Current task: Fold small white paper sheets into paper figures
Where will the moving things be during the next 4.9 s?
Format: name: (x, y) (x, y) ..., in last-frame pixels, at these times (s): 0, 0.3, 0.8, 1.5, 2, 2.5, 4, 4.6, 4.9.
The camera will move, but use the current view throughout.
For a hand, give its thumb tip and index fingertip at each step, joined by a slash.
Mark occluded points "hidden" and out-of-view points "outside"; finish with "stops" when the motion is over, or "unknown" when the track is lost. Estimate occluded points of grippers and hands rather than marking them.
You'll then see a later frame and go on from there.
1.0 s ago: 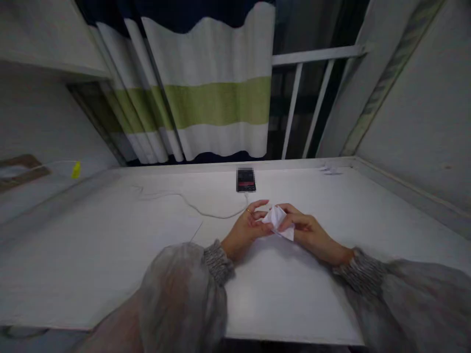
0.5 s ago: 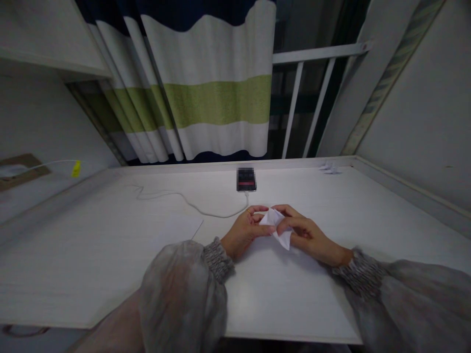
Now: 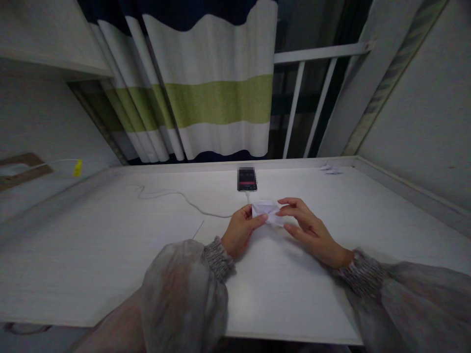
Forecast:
left hand: (271, 216)/(268, 206) (273, 217)/(272, 208) (274, 219)/(270, 213) (270, 217)/(259, 204) (264, 210)/(254, 202) (275, 218)/(262, 205) (272, 216)/(263, 209) (285, 236)/(275, 205) (275, 227)/(274, 222)
right hand: (285, 225)/(278, 218) (275, 228)/(272, 222) (275, 223)/(276, 228) (276, 221)/(279, 226) (275, 215)/(280, 222) (272, 217)/(276, 224) (277, 211)/(276, 222) (273, 219)/(274, 227) (273, 219)/(276, 230)

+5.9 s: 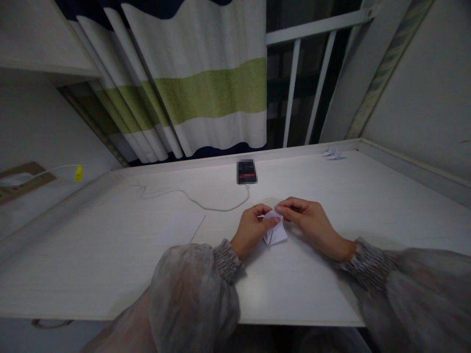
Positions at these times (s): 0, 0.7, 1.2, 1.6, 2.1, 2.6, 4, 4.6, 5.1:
folded white paper: (274, 227) (275, 226) (277, 227) (278, 227) (278, 224) (268, 211) (265, 214) (269, 214) (277, 218)
left hand: (282, 220)/(275, 216) (281, 220)/(275, 216) (282, 217)/(275, 216) (284, 217)/(276, 217) (281, 215)/(274, 212) (269, 203)/(262, 201) (256, 193)/(253, 208) (272, 209)/(262, 199) (277, 211)/(268, 204)
right hand: (275, 207)/(277, 212) (281, 201)/(280, 208) (279, 207)/(276, 213) (280, 206)/(279, 213) (283, 200)/(280, 211) (269, 215)/(275, 225) (272, 226)/(281, 230) (276, 222)/(285, 227) (278, 207)/(281, 211)

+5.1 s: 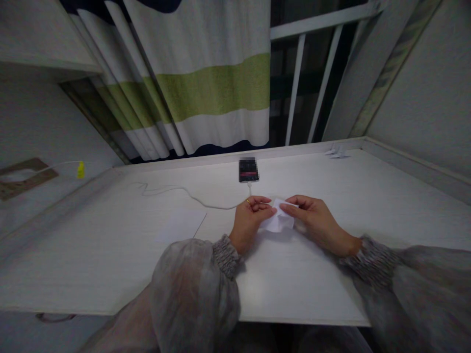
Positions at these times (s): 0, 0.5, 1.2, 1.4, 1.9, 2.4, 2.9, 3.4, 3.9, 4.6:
folded white paper: (278, 217) (281, 218) (285, 226) (281, 220) (270, 206) (270, 204) (268, 205) (266, 201) (272, 211) (272, 210)
left hand: (279, 210)/(270, 202) (283, 215)/(270, 204) (290, 230)/(276, 208) (287, 222)/(271, 205) (274, 204)/(258, 194) (278, 204)/(262, 196) (275, 206)/(263, 197) (272, 200)/(259, 194) (281, 210)/(264, 198) (278, 205)/(267, 198)
right hand: (280, 206)/(282, 210) (279, 205)/(280, 200) (277, 214)/(277, 205) (286, 198)/(284, 198) (283, 208)/(281, 206) (276, 207)/(277, 213) (278, 213)/(272, 206) (281, 212)/(269, 198) (279, 208)/(282, 208) (278, 205)/(287, 214)

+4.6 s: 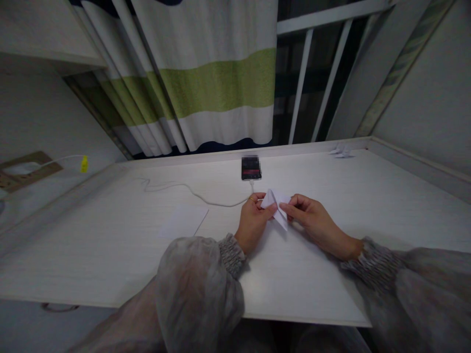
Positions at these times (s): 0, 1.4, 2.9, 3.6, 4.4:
left hand: (280, 204)/(269, 197) (283, 205)/(279, 206) (277, 203)/(265, 209) (277, 208)/(272, 210) (284, 211)/(277, 205)
right hand: (280, 205)/(290, 213) (280, 207)/(292, 216) (292, 198)/(288, 206) (287, 198)/(285, 207) (281, 210)/(278, 212)

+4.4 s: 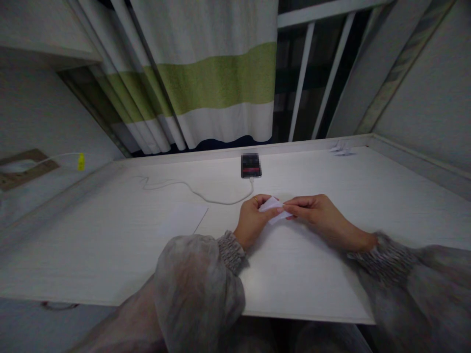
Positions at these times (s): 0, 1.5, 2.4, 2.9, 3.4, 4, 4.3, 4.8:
folded white paper: (275, 209) (275, 207) (278, 210) (278, 210) (280, 210) (281, 217) stops
left hand: (284, 208)/(278, 203) (276, 205)/(268, 201) (284, 210)/(273, 202) (283, 208)/(267, 198) (277, 205)/(266, 196) (273, 216)/(275, 214) (276, 221)/(275, 221) (275, 216)/(270, 222)
right hand: (282, 207)/(279, 209) (291, 198)/(294, 208) (286, 201)/(292, 214) (289, 207)/(289, 213) (292, 208)/(292, 213) (292, 214)/(288, 216) (285, 226)/(274, 215) (299, 229)/(286, 217)

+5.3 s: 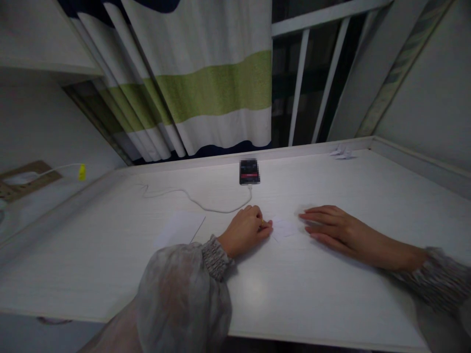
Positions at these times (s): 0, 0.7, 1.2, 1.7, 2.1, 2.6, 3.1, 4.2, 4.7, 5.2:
folded white paper: (284, 227) (284, 227) (289, 227) (277, 223) (278, 230) (283, 239) (284, 241) (278, 234) stops
left hand: (273, 228)/(270, 232) (274, 228)/(271, 231) (274, 226)/(269, 233) (274, 229)/(274, 216) (273, 230)/(270, 223) (277, 231)/(273, 220) (279, 240)/(274, 228) (268, 238)/(270, 240) (262, 245)/(270, 249) (272, 235)/(275, 232)
right hand: (314, 236)/(299, 231) (293, 248)/(278, 234) (310, 225)/(309, 236) (282, 226)/(280, 219) (280, 228)/(274, 214) (283, 235)/(277, 220) (289, 244)/(288, 233) (285, 237)/(287, 244) (289, 243)/(283, 247) (286, 239)/(286, 245)

